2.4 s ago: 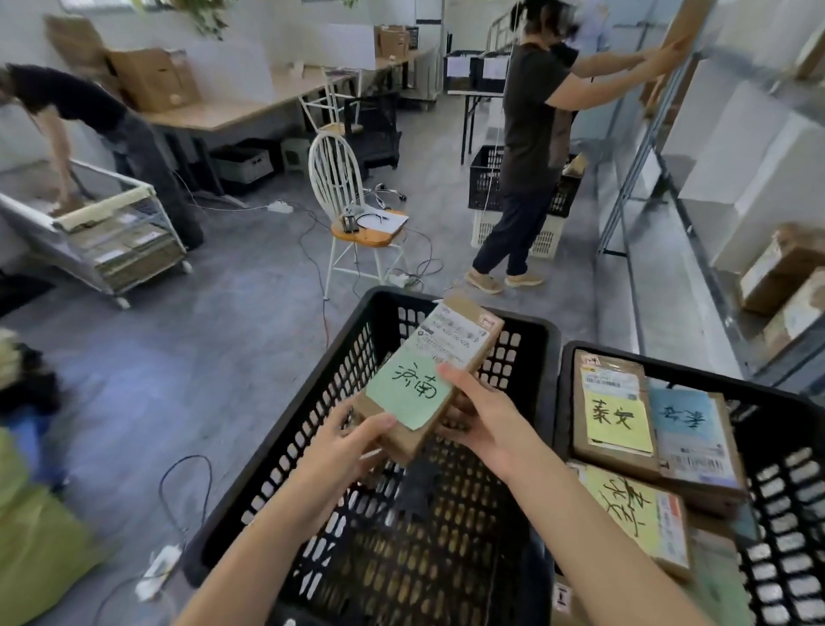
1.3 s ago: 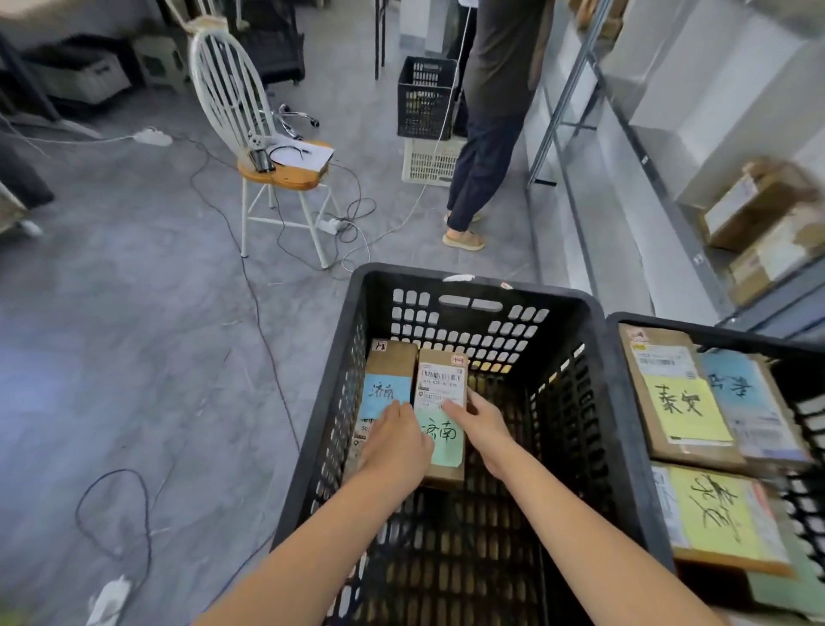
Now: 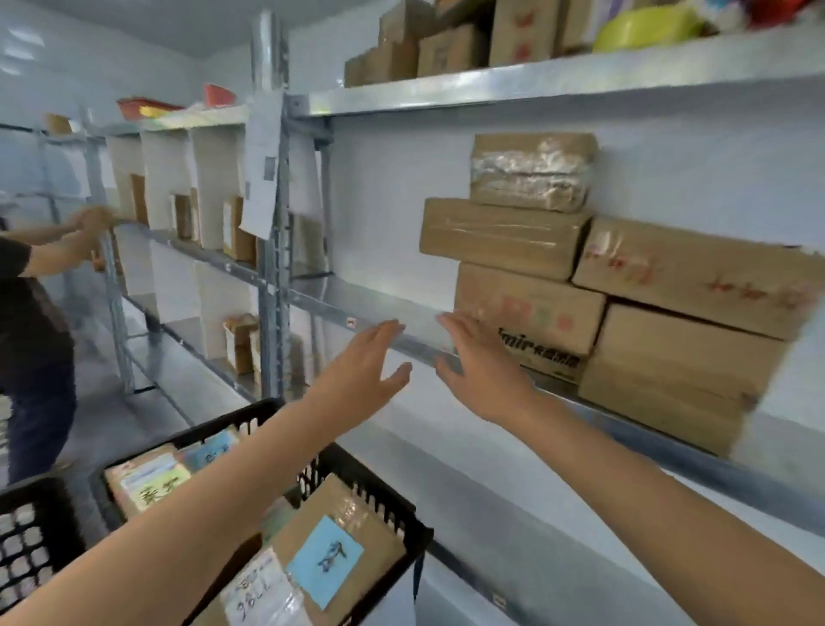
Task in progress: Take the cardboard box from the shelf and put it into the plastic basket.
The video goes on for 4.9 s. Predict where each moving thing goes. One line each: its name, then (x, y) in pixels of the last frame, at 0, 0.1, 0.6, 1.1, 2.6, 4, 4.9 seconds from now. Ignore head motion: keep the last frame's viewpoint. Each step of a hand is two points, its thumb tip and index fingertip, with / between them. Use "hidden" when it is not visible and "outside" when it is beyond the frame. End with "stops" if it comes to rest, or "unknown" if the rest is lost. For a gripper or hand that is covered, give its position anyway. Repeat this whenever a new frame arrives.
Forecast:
cardboard box with yellow note and red print: (696, 275) (696, 275) (696, 275) (738, 267) (432, 459) (250, 561) outside
left hand: (409, 362)/(402, 320) (455, 351)/(451, 309) (608, 262)/(596, 226) (643, 256)/(638, 239) (333, 507)/(335, 481) (117, 588)/(127, 594) outside
right hand: (435, 353)/(439, 316) (479, 333)/(483, 295) (757, 249)/(773, 205) outside/(801, 258) (533, 453)/(515, 457) (321, 480)/(318, 501) outside

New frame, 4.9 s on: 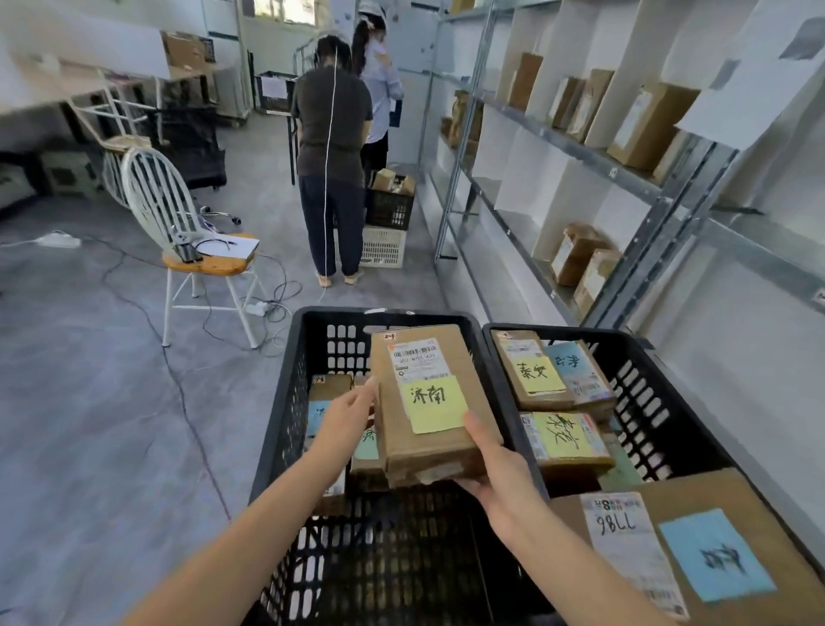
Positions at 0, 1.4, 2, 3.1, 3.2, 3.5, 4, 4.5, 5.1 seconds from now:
cardboard box with yellow note and red print: (427, 401) (429, 410) (424, 414) (440, 437) hidden hidden hidden hidden hidden
left hand: (375, 378)/(391, 393) (408, 417)/(393, 378) (406, 436)/(397, 406) (605, 371)/(616, 328) (679, 378)/(689, 334) outside outside unknown
right hand: (463, 419)/(461, 431) (432, 472)/(449, 421) (440, 462)/(422, 407) (626, 383)/(637, 334) (696, 393)/(712, 343) outside unknown

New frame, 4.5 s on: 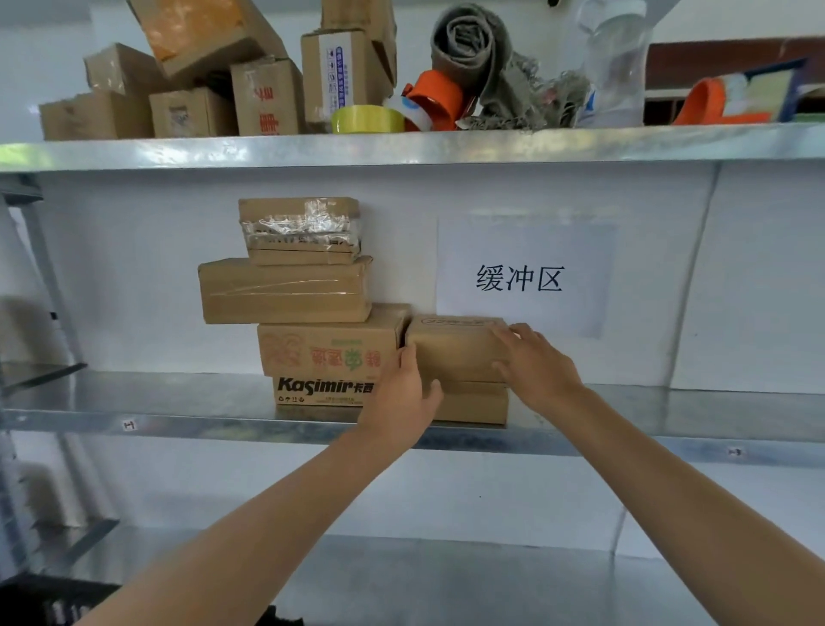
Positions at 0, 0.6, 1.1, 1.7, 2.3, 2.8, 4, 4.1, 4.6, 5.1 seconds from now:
square cardboard box with green note and 22 logo: (458, 368) (479, 366) (516, 372) (530, 359) (519, 396) (481, 376) (367, 343) (275, 372) hidden hidden
left hand: (437, 374)/(415, 339) (455, 368)/(434, 344) (467, 366)/(471, 363) (454, 364)/(473, 381) (441, 390)/(439, 357) (410, 382)/(416, 384) (269, 380)/(264, 352) (165, 420)/(161, 378) unknown
right hand: (496, 357)/(493, 320) (514, 340)/(521, 336) (570, 344)/(564, 350) (609, 338)/(584, 352) (554, 400)/(560, 358) (558, 355)/(546, 360) (431, 351)/(424, 312) (353, 370)/(349, 334) outside unknown

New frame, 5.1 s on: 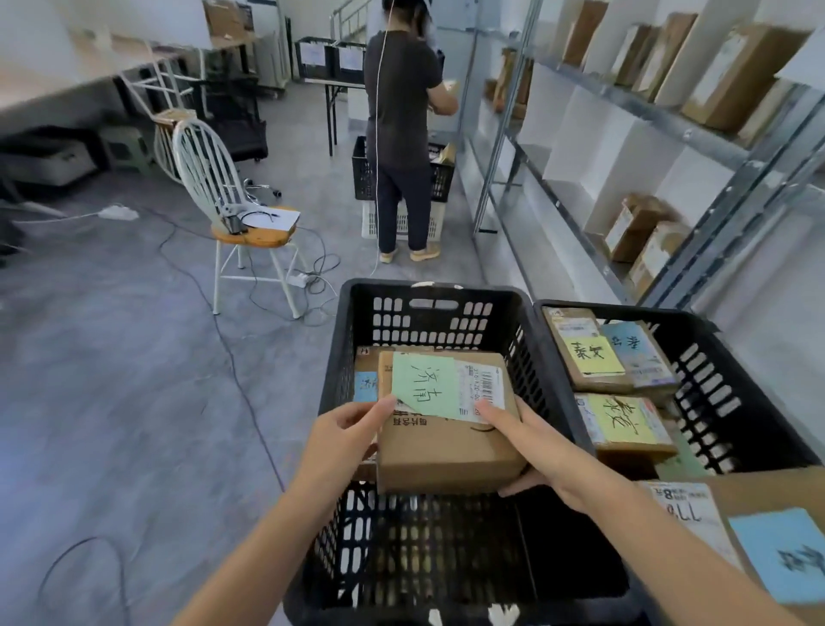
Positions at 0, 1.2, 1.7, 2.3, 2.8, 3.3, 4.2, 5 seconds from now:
square cardboard box with green note and 22 logo: (445, 418) (403, 515) (399, 507) stops
small taped cardboard box with blue note: hidden hidden hidden hidden hidden hidden outside (744, 295)
left hand: (395, 398)/(402, 407) (364, 474)/(366, 456) (624, 341)/(623, 311) outside unknown
right hand: (477, 397)/(483, 387) (437, 472)/(453, 458) (660, 357)/(667, 320) unknown

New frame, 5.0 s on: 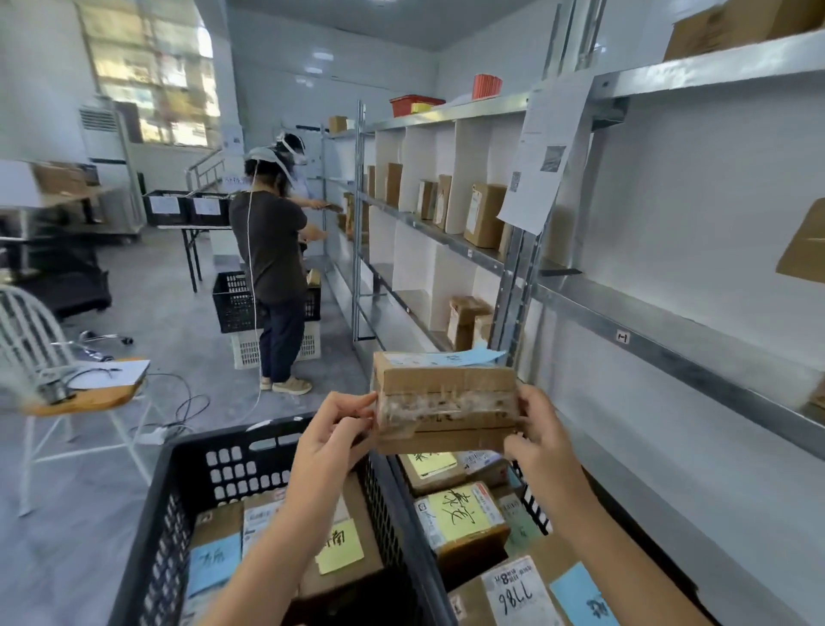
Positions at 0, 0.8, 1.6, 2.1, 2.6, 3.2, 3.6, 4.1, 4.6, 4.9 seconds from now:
small taped cardboard box with blue note: (446, 400) (321, 480) (304, 565) outside outside outside stops
long cardboard box with blue note: (803, 245) (803, 245) (803, 245) (803, 245) (803, 245) (803, 245) (803, 245) (803, 245) outside outside
left hand: (361, 419)/(375, 422) (281, 461)/(257, 485) (266, 477)/(276, 459) (266, 542)/(274, 520) (267, 544)/(275, 522) (302, 554)/(306, 513) (443, 445)/(441, 395) (809, 349)/(797, 294) outside outside/(800, 221)
right hand: (502, 440)/(490, 393) (374, 453)/(393, 452) (329, 551)/(348, 573) (331, 603)/(369, 575) outside (353, 564)/(360, 532) (495, 437)/(501, 394) outside outside outside

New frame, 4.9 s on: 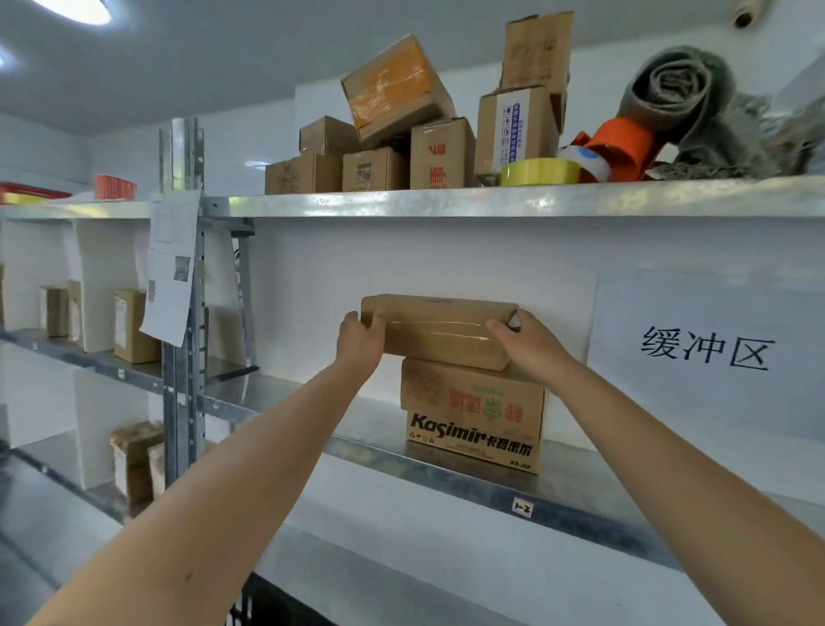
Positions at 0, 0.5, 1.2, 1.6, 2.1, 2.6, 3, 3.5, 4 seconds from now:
long cardboard box with blue note: (438, 330) (421, 303) (153, 533) outside outside outside outside outside hidden
left hand: (378, 309)/(359, 314) (332, 306)/(334, 306) outside outside unknown
right hand: (488, 319)/(500, 318) (478, 289)/(486, 276) (219, 515)/(254, 465) (43, 584)/(77, 559) outside outside outside outside unknown

